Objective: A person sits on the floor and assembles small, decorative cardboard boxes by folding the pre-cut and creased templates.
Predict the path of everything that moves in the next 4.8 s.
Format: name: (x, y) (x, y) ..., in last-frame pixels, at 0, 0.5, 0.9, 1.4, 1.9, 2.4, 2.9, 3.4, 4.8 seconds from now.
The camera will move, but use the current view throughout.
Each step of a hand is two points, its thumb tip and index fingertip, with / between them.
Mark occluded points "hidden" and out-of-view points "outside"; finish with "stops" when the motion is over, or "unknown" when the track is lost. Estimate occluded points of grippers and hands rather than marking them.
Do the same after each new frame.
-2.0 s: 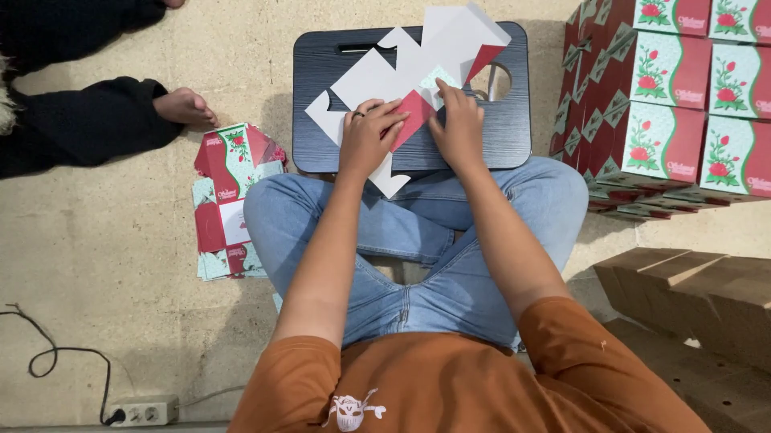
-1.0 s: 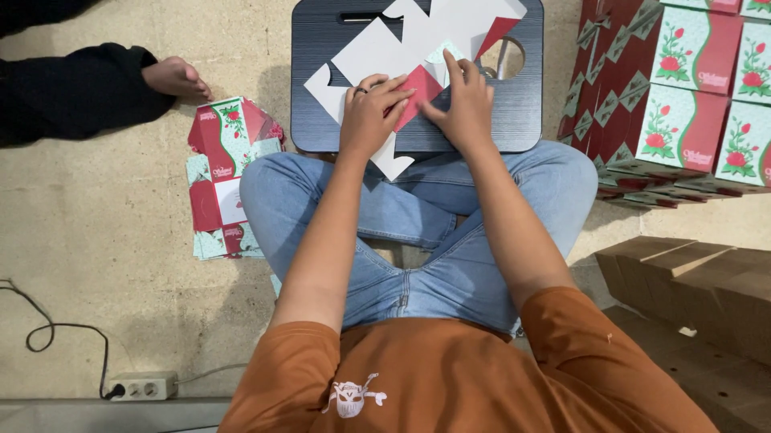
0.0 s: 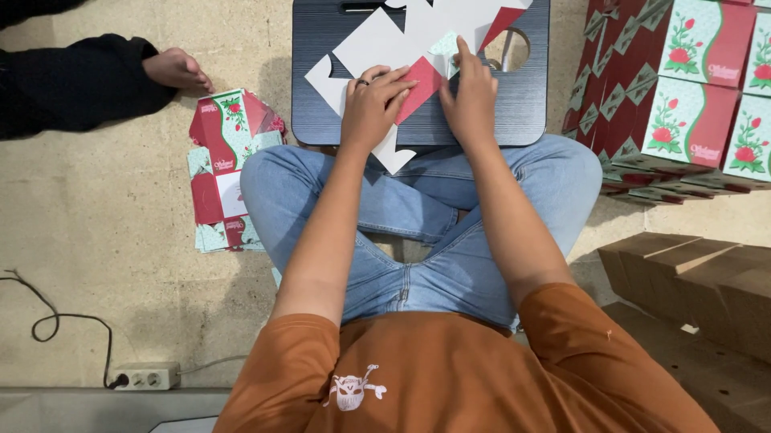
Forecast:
red, mint and white cardboard box template: (413, 53) (410, 55) (409, 54) (413, 54) (432, 39) (448, 31) (441, 27) (434, 34) (431, 33)
left hand: (407, 92)/(416, 84) (406, 94)/(414, 83) (401, 93)/(408, 83) (391, 92)/(402, 82) (404, 107)/(409, 89) (434, 129)/(427, 94) (400, 85)/(391, 60) (390, 95)/(403, 83) (394, 93)/(405, 82)
right hand: (443, 78)/(459, 39) (418, 93)/(457, 40) (429, 87)/(455, 45) (395, 141)/(403, 83) (414, 98)/(421, 74) (440, 82)/(445, 60) (435, 87)/(433, 75) (429, 87)/(438, 77) (403, 110)/(433, 68)

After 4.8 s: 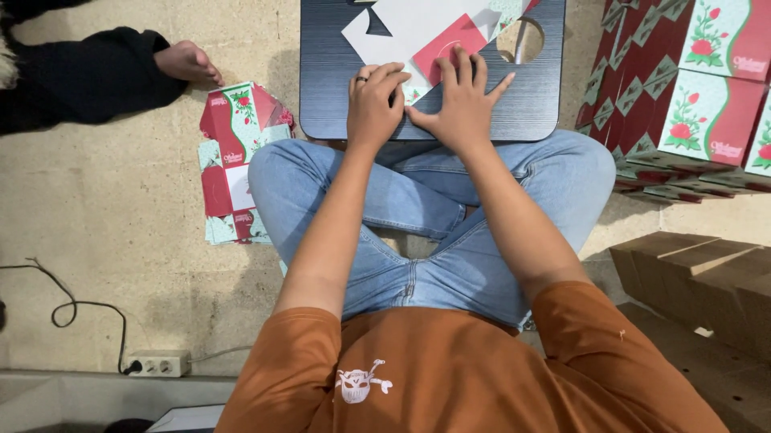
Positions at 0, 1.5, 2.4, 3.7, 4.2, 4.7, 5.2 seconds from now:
red, mint and white cardboard box template: (436, 26) (443, 17) (444, 18) (445, 18) (445, 16) (442, 13) (427, 8)
left hand: (399, 89)/(409, 77) (394, 85)/(407, 85) (395, 85)/(405, 87) (397, 84)/(405, 86) (394, 83)/(403, 88) (374, 72)/(377, 52) (375, 65)/(371, 58)
right hand: (407, 106)/(439, 63) (415, 111)/(432, 73) (413, 108)/(432, 74) (412, 119)/(432, 73) (407, 125)/(432, 71) (409, 117)/(435, 60) (429, 122)/(428, 82)

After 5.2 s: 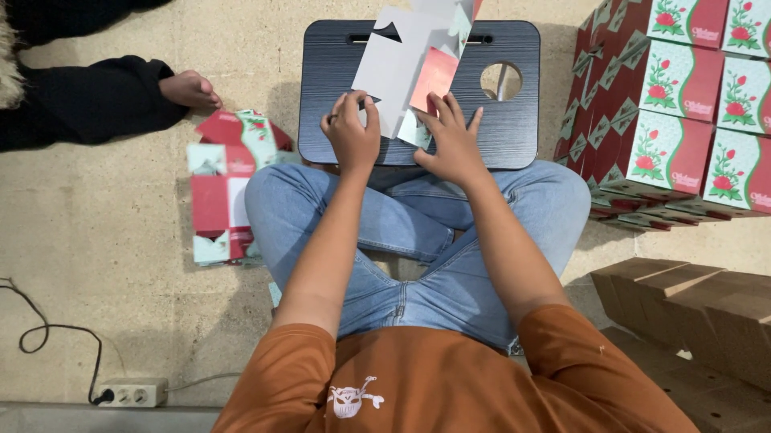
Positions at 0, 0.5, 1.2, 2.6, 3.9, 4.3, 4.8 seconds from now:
red, mint and white cardboard box template: (416, 54) (408, 57) (395, 63) (388, 67) (380, 64) (368, 69) (355, 93)
left hand: (368, 101)/(364, 95) (367, 106)/(371, 103) (337, 109)/(343, 90) (382, 125)/(398, 104) (377, 103)/(388, 105) (395, 113)/(387, 110) (397, 122)/(398, 118)
right hand: (417, 153)/(416, 118) (413, 137)/(428, 101) (443, 119)/(426, 103) (462, 105)/(509, 61) (406, 132)/(412, 116) (431, 121)/(427, 112) (426, 123)/(427, 98)

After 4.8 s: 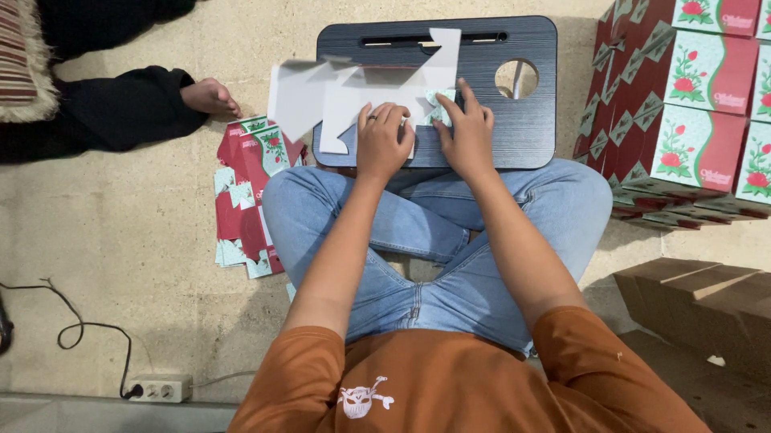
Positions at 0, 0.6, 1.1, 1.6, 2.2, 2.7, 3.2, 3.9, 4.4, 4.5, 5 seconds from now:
red, mint and white cardboard box template: (365, 94) (362, 107) (366, 105) (393, 91) (367, 104) (368, 102) stops
left hand: (408, 121)/(409, 117) (420, 131)/(436, 107) (427, 133)/(436, 106) (418, 131)/(437, 99) (415, 134)/(435, 115) stops
right hand: (438, 121)/(438, 96) (441, 115)/(445, 108) (441, 115)/(447, 108) (444, 114)/(450, 106) (453, 118)/(449, 105) (448, 116)/(448, 104) (443, 117)/(449, 104) (441, 116)/(450, 104) (446, 117)/(450, 104) (454, 117)/(450, 106) (445, 117)/(450, 103)

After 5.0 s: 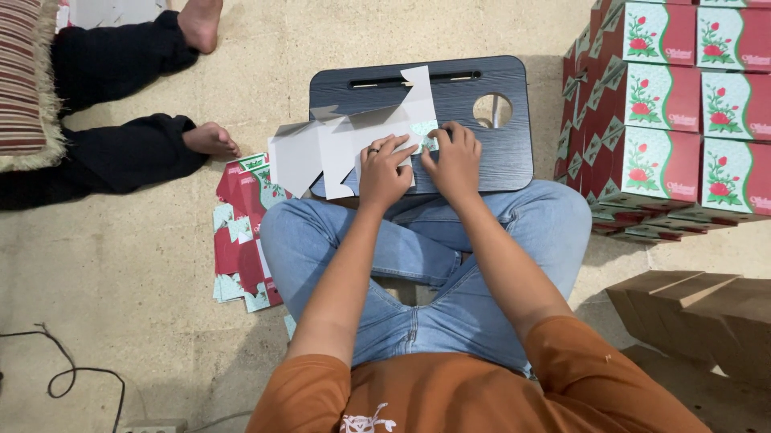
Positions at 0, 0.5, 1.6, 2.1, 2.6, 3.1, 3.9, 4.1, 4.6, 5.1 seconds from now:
red, mint and white cardboard box template: (359, 138) (357, 140) (370, 141) (369, 142) (365, 146) (384, 147) (399, 140) stops
left hand: (400, 168)/(418, 147) (403, 171)/(401, 149) (393, 206)/(396, 148) (393, 206)/(389, 154) (398, 204)/(391, 159) (358, 215)/(332, 180) (373, 190)/(352, 177) (411, 187)/(404, 158) (406, 153)/(401, 130) (403, 156)/(413, 141)
right hand: (428, 150)/(431, 138) (437, 154)/(430, 142) (460, 159)/(448, 123) (421, 167)/(427, 172) (439, 158)/(426, 144) (453, 172)/(423, 150) (423, 168)/(424, 163) (420, 155)/(426, 149) (455, 135)/(474, 102) (448, 144)/(438, 134)

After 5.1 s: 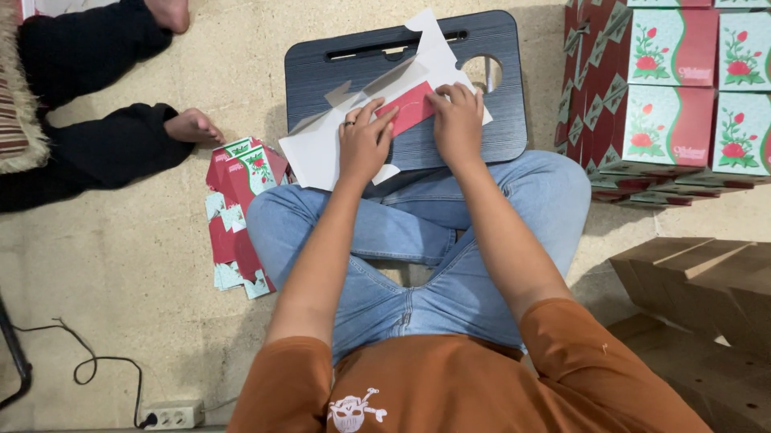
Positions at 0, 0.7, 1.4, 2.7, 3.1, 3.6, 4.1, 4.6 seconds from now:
right hand: (438, 109)/(427, 98) (409, 125)/(421, 99) (416, 118)/(419, 103) (422, 115)/(416, 100) (397, 130)/(416, 101) (400, 129)/(416, 104) (433, 109)/(427, 100) (437, 105)/(434, 99)

